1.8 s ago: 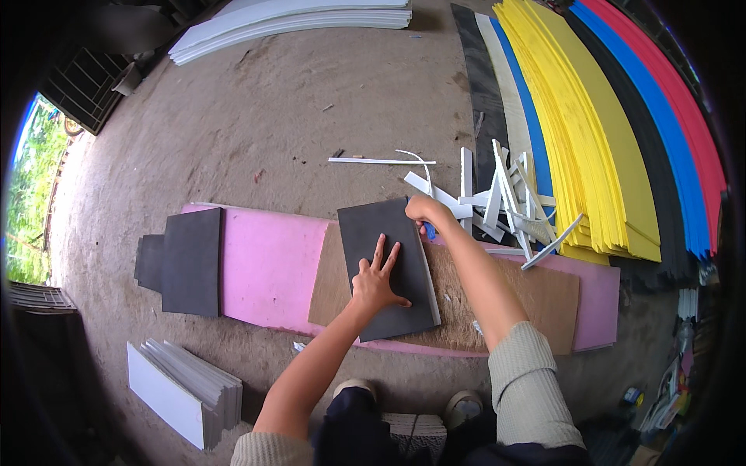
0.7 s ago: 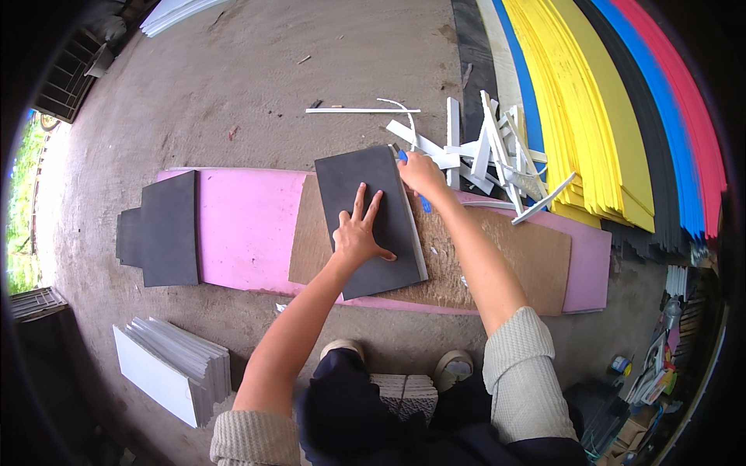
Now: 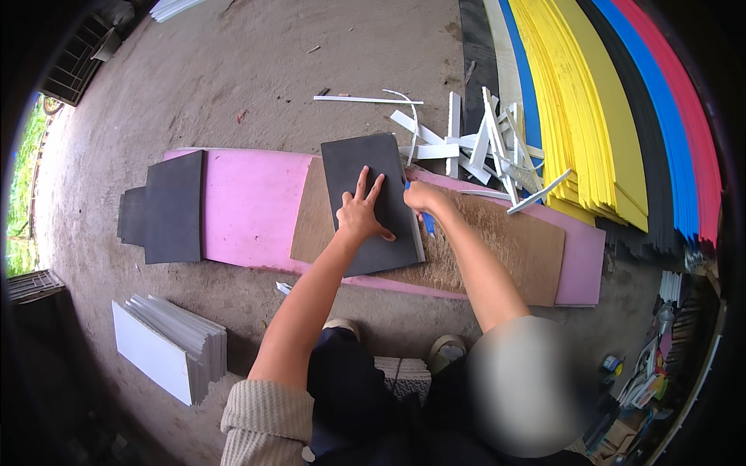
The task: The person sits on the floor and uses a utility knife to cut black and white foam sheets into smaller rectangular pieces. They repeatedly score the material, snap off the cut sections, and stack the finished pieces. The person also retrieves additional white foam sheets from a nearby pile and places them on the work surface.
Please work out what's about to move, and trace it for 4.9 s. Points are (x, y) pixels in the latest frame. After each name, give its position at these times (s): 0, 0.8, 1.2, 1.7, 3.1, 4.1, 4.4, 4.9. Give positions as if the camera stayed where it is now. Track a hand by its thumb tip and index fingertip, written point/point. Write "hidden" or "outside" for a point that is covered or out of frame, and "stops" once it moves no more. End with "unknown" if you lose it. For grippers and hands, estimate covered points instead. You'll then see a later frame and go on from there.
blue utility knife: (420, 206) (420, 180) (412, 184) (426, 295) (447, 209) (547, 234) (563, 237) (538, 248)
black foam rectangle: (371, 204) (371, 205) (368, 205) (370, 204) (344, 204) (330, 227) stops
white foam rectangle: (417, 235) (417, 235) (417, 235) (417, 235) (396, 212) (444, 269) (456, 268) (465, 273)
left hand: (388, 241)/(383, 175) (387, 244)/(382, 175) (385, 243)/(381, 176) (386, 237)/(379, 173) (380, 214)/(342, 177) (429, 204)/(416, 189) (444, 217)/(436, 188) (489, 204)/(508, 189)
right hand: (408, 198)/(410, 208) (416, 167)/(421, 170) (396, 168)/(402, 182) (423, 291)/(429, 293) (430, 215)/(446, 206) (542, 235)/(540, 221) (551, 239)/(549, 232) (529, 252)/(522, 255)

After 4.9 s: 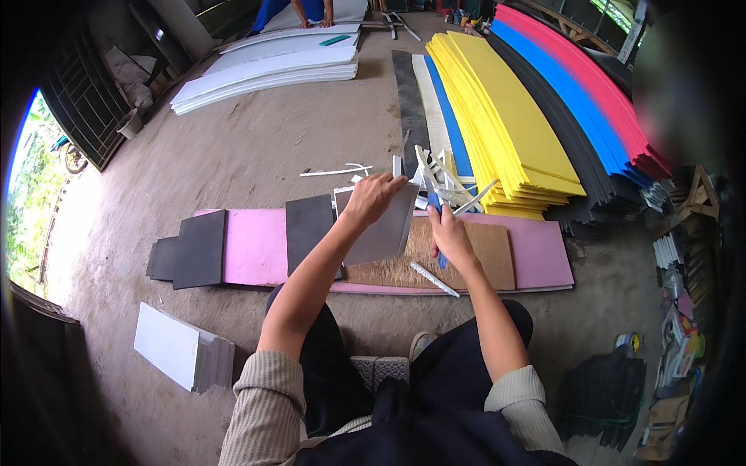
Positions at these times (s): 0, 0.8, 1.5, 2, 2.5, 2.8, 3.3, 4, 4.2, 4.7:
blue utility knife: (436, 212) (422, 210) (416, 215) (410, 221) (409, 224) (414, 232) (414, 232) (411, 257) (405, 262) (405, 276)
long white foam strip: hidden hidden hidden hidden hidden hidden hidden (415, 223) (413, 227) (428, 266)
left hand: (389, 191)/(398, 180) (397, 196)/(395, 188) (394, 199)/(389, 190) (387, 200)/(388, 192) (388, 200)/(388, 192) (392, 203)/(391, 197) (392, 204)/(388, 192) (395, 209)/(391, 196) (394, 207)/(388, 195) (388, 200)/(384, 191)
right hand: (426, 213)/(431, 224) (419, 219)/(429, 221) (413, 221)/(422, 221) (409, 223)/(416, 234) (408, 225)/(413, 241) (406, 228)/(411, 243) (411, 233)/(417, 250) (399, 244)/(406, 256) (396, 251)/(401, 263) (395, 269)/(403, 269)

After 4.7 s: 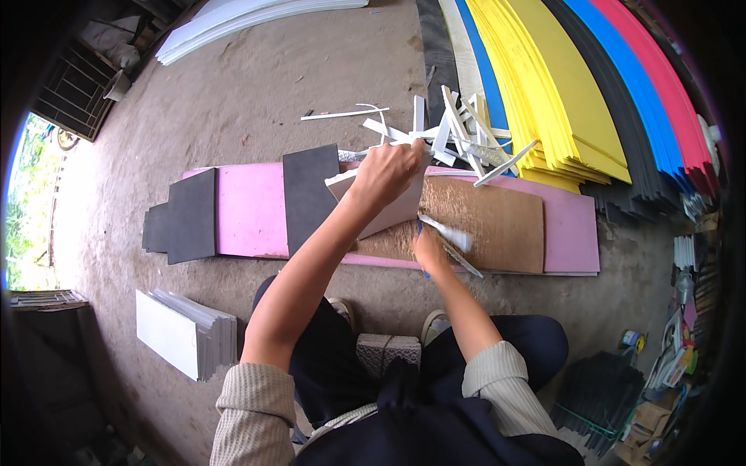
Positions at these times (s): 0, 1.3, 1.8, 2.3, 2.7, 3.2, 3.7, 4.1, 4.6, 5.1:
blue utility knife: (421, 242) (490, 174) (503, 180) (496, 200) (426, 232) (424, 214) (420, 196) stops
white foam rectangle: (388, 204) (355, 222) (374, 240) (323, 192) (320, 181) (329, 166) (320, 155) (270, 186) (154, 337) (160, 343)
long white foam strip: (449, 233) (410, 83) (488, 130) (499, 151) hidden hidden hidden hidden hidden hidden
textured white foam strip: (463, 261) (463, 261) (463, 261) (463, 261) (455, 259) (447, 257) (435, 128) stops
left hand: (408, 166)/(403, 154) (285, 180)/(276, 167) (322, 197)/(305, 181) (242, 190)/(254, 190) (261, 186)/(270, 189) (274, 171)/(282, 176) (280, 179)/(274, 178) (261, 238)/(239, 221) (191, 375)/(176, 368) (186, 353)/(170, 365)
right hand: (411, 235)/(419, 234) (461, 171)/(478, 169) (500, 171)/(501, 172) (476, 194)/(486, 191) (434, 241)/(436, 228) (431, 223)/(435, 212) (424, 201)/(432, 196) (331, 192)/(329, 201) (195, 320)/(191, 306) (193, 333)/(189, 304)

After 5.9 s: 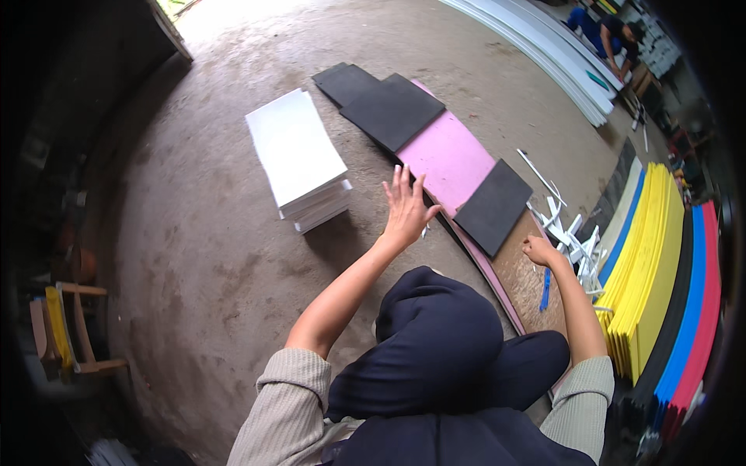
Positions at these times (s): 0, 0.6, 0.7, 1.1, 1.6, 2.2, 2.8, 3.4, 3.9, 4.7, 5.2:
left hand: (435, 209)/(420, 174) (496, 274)/(500, 274) (495, 270)/(500, 271) (507, 265)/(504, 271) (611, 208)/(605, 209) (168, 368)/(177, 360) (111, 343)/(116, 339) (104, 128)/(110, 126) (177, 42)/(181, 43) outside outside
right hand: (520, 247)/(521, 239) (517, 304)/(514, 299) (525, 306)/(522, 300) (535, 356)/(530, 351) (631, 395)/(627, 391) (588, 397)/(574, 393) (182, 182)/(192, 189) (234, 82)/(238, 92) (291, 8)/(293, 16) outside outside

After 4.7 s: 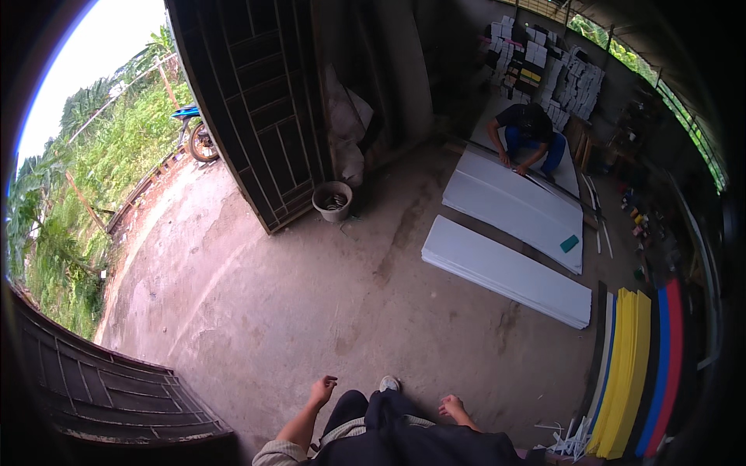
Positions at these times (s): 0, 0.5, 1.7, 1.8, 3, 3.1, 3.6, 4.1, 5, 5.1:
left hand: (336, 382)/(337, 380) (328, 298)/(330, 297) (377, 151)/(377, 154) (380, 148)/(381, 150) (437, 89)/(438, 90) (440, 83)/(442, 84) (441, 74)/(443, 75) (449, 80)/(449, 82) (442, 81)/(441, 82) (441, 81)/(441, 82)
right hand: (444, 400)/(443, 400) (437, 315)/(436, 318) (433, 156)/(432, 160) (434, 153)/(432, 156) (457, 97)/(455, 98) (462, 91)/(460, 91) (466, 73)/(464, 74) (486, 88)/(485, 89) (473, 73)/(472, 74) (468, 73)/(467, 74)

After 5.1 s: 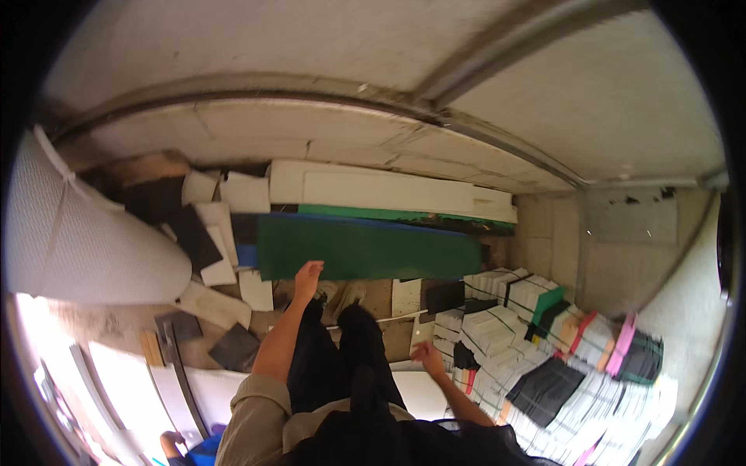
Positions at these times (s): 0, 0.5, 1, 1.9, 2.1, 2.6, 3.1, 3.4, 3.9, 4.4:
bunch of long white foam sheets: (394, 191) (394, 191) (394, 191) (350, 193) (354, 188) (345, 187) (353, 194) (345, 208) (339, 206) (328, 230)
left hand: (319, 266)/(321, 264) (287, 251)/(287, 249) (282, 216)/(280, 214) (274, 201)/(267, 204) (274, 196)/(272, 198) (272, 184)/(276, 186) (281, 194)/(277, 196) (276, 235)/(269, 230) (263, 235)/(251, 236) (276, 254)/(257, 279)
right hand: (420, 348)/(415, 345) (361, 216)/(358, 217) (355, 201)/(356, 209) (364, 184)/(362, 195) (359, 194)/(359, 199) (363, 183)/(358, 194) (372, 197)/(368, 206) (359, 223)/(352, 230) (363, 218)/(358, 222) (324, 244)/(323, 250)

